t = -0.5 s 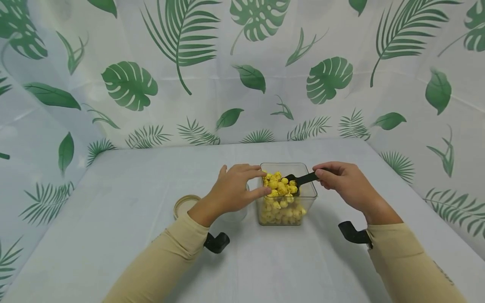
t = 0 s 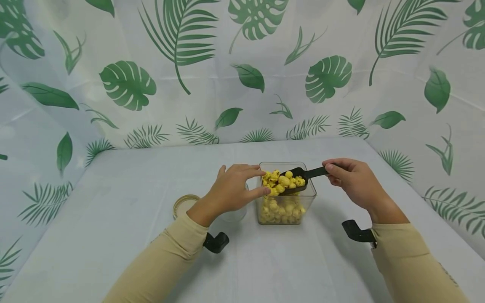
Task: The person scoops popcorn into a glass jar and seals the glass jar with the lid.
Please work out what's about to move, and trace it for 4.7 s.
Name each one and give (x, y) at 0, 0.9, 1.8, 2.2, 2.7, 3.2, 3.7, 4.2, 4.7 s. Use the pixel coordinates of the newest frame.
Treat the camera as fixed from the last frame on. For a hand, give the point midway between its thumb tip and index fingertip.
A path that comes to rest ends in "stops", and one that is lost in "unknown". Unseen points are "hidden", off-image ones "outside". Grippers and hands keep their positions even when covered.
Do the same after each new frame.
black plastic scoop: (296, 178) (295, 179) (294, 168) (284, 165) (266, 168) (257, 172) (255, 171) (254, 171) (263, 168)
left hand: (276, 183) (276, 183) (262, 175) (245, 176) (240, 185) unknown
right hand: (331, 166) (330, 168) (330, 159) (321, 156) (303, 156) (294, 158) (288, 156) (287, 154) (301, 151)

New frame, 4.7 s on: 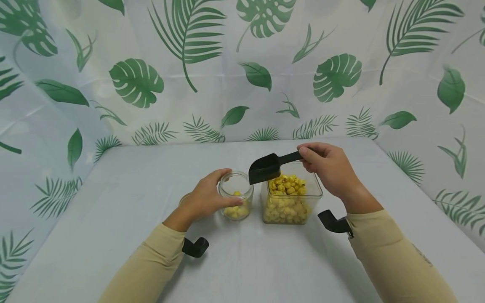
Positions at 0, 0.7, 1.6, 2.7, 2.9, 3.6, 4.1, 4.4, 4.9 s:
black plastic scoop: (269, 167) (304, 168) (297, 176) (288, 179) stops
right hand: (308, 150) (340, 152) (320, 159) (316, 166) (315, 167) (316, 167) (313, 166) (312, 167) (316, 166)

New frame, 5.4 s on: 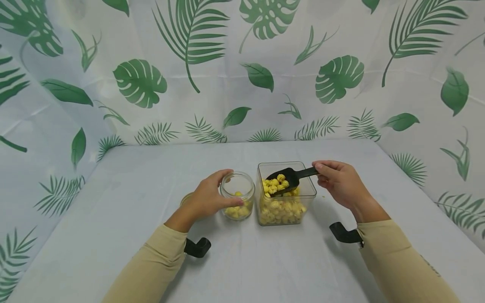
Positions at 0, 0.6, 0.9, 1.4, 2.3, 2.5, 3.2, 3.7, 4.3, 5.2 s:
black plastic scoop: (289, 178) (287, 176) (287, 177) (287, 180) (288, 180) (289, 178) (296, 173) (286, 166) (267, 167) (260, 168)
right hand: (320, 166) (320, 165) (320, 167) (317, 170) (319, 169) (322, 168) (330, 164) (322, 157) (301, 154) (290, 151)

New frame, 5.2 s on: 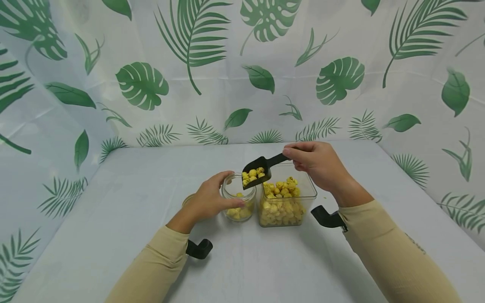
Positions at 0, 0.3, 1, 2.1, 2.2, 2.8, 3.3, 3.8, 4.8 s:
black plastic scoop: (261, 169) (260, 169) (260, 170) (298, 166) (298, 169) (296, 179) (295, 181) stops
left hand: (248, 186) (248, 186) (248, 186) (258, 178) (263, 178) (279, 179) (281, 178) unknown
right hand: (291, 152) (290, 151) (294, 154) (337, 155) (338, 157) (331, 162) (325, 164) (319, 163) (317, 165)

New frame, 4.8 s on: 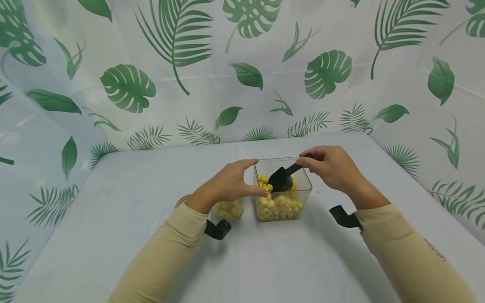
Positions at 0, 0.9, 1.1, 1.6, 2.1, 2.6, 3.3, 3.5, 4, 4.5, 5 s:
black plastic scoop: (283, 178) (282, 177) (278, 178) (278, 180) (281, 177) (282, 171) (279, 168) (281, 167) (281, 168) (285, 165) (275, 162)
right hand: (306, 160) (307, 160) (302, 163) (302, 167) (311, 163) (316, 161) (313, 160) (316, 160) (316, 159) (322, 158) (311, 153)

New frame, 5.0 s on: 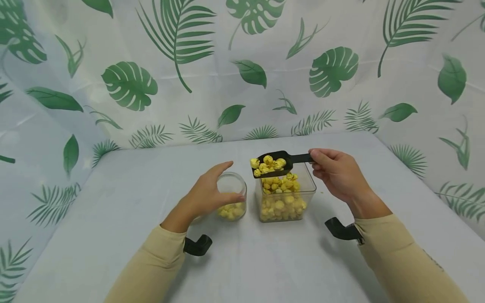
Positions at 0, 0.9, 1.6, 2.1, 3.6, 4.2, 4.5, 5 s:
black plastic scoop: (278, 162) (256, 168) (254, 168) (257, 167) (303, 171) (296, 177) (293, 177) (288, 178)
left hand: (247, 178) (244, 182) (243, 182) (244, 182) (276, 174) stops
right hand: (316, 153) (293, 154) (290, 153) (295, 151) (320, 151) (306, 159) stops

